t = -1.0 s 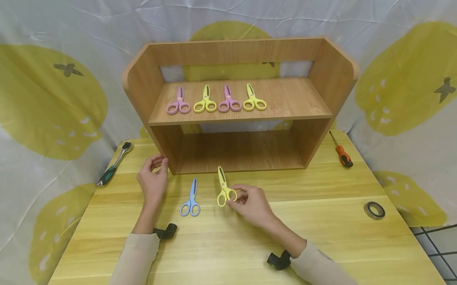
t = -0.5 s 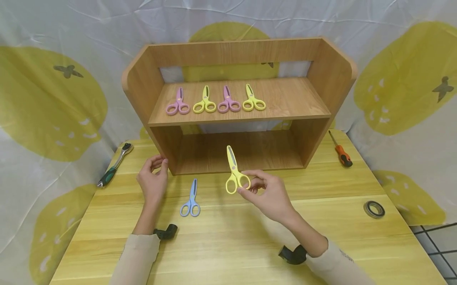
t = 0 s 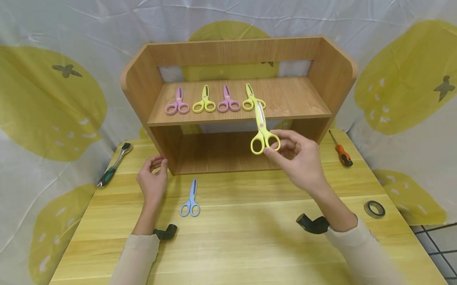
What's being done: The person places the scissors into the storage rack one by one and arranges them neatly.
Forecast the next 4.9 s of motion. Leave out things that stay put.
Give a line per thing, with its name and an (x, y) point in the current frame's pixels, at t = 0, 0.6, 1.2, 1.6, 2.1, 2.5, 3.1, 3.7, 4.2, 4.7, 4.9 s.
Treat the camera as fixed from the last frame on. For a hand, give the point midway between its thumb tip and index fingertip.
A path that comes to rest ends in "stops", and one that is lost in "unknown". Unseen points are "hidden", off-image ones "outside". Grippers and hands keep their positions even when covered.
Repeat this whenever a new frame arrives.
yellow scissors: (263, 131) (286, 94) (276, 97) stops
right hand: (263, 143) (284, 101) (275, 102) (279, 99) (271, 125) (239, 167) (205, 201) (195, 209) (188, 210) (189, 209) (193, 208)

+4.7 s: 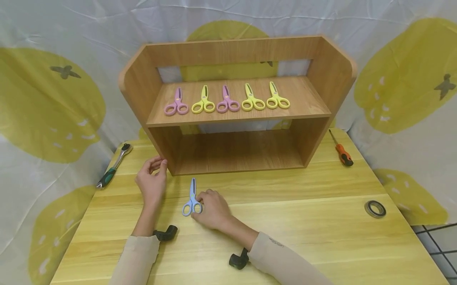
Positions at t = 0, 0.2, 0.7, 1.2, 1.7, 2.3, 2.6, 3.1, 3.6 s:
blue scissors: (193, 199) (194, 199) (203, 197) (213, 187) (242, 154) (299, 94) (302, 91) (299, 96) (298, 96)
right hand: (189, 210) (192, 209) (200, 204) (214, 196) (246, 162) (300, 101) (302, 95) (300, 96) (298, 100)

